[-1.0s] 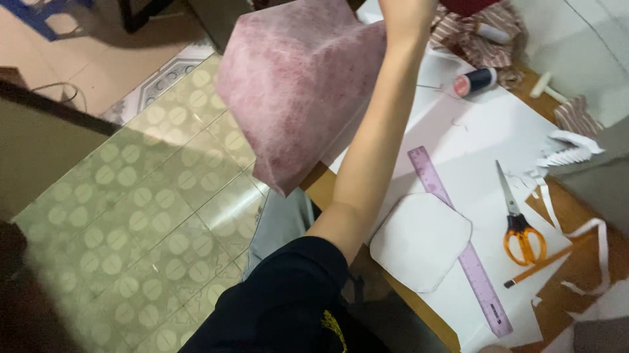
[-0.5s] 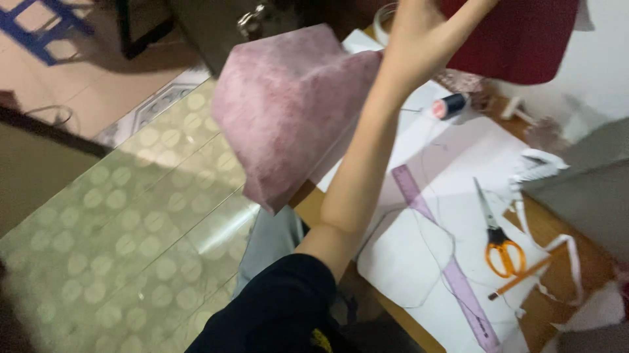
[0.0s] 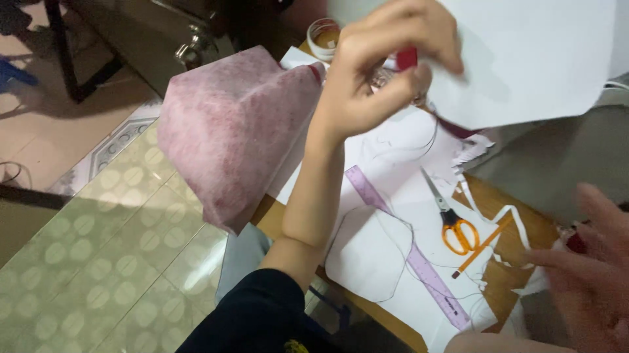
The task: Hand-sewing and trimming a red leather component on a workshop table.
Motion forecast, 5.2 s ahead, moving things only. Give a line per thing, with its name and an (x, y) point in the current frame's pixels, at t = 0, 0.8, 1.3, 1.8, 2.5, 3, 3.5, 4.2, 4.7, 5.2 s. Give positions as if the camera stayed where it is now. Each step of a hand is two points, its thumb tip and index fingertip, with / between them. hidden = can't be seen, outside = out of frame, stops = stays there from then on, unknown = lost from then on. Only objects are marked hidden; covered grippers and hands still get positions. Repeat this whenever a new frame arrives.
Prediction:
red leather piece with white backing: (516, 59) (519, 130) (517, 139) (609, 89) outside (584, 198) (589, 175) (567, 171) (569, 70) (599, 115)
sewing needle with dark thread: hidden hidden hidden (601, 245) outside outside outside outside (536, 274) (498, 289)
left hand: (433, 58)/(457, 70) (501, 108)/(527, 98) (497, 107)/(521, 102) (524, 146)/(548, 148) (522, 175)/(593, 176) (517, 120)/(548, 112) (510, 104)/(535, 85) (546, 135)/(566, 124) (456, 106)/(486, 119) (481, 139)/(508, 156)
right hand: (556, 262)/(531, 256) (571, 257)/(542, 236) (614, 245)/(590, 232) outside/(574, 245) outside outside outside outside/(615, 208) (559, 297)/(517, 284) (522, 317)/(519, 292)

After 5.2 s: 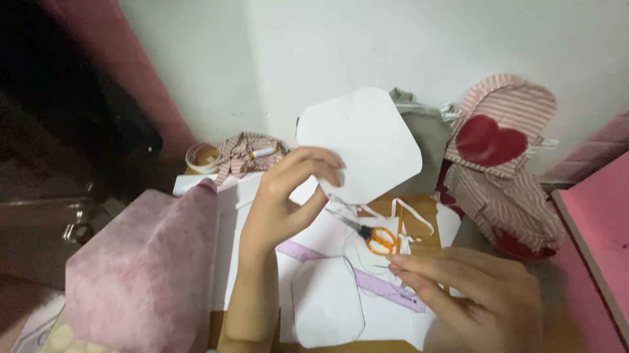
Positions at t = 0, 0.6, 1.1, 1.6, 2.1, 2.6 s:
red leather piece with white backing: (361, 143) (337, 164) (325, 100) (330, 111) (312, 114) (363, 137)
sewing needle with dark thread: (385, 267) (383, 203) (361, 182) hidden hidden hidden
left hand: (322, 183)/(338, 186) (322, 165)/(331, 166) (295, 159)/(309, 162) (295, 151)/(303, 155) (313, 166)/(320, 161) (311, 152)/(313, 123)
right hand: (407, 274)/(395, 260) (396, 208)/(376, 202) (370, 187)/(361, 211) (360, 182)/(365, 193) unknown

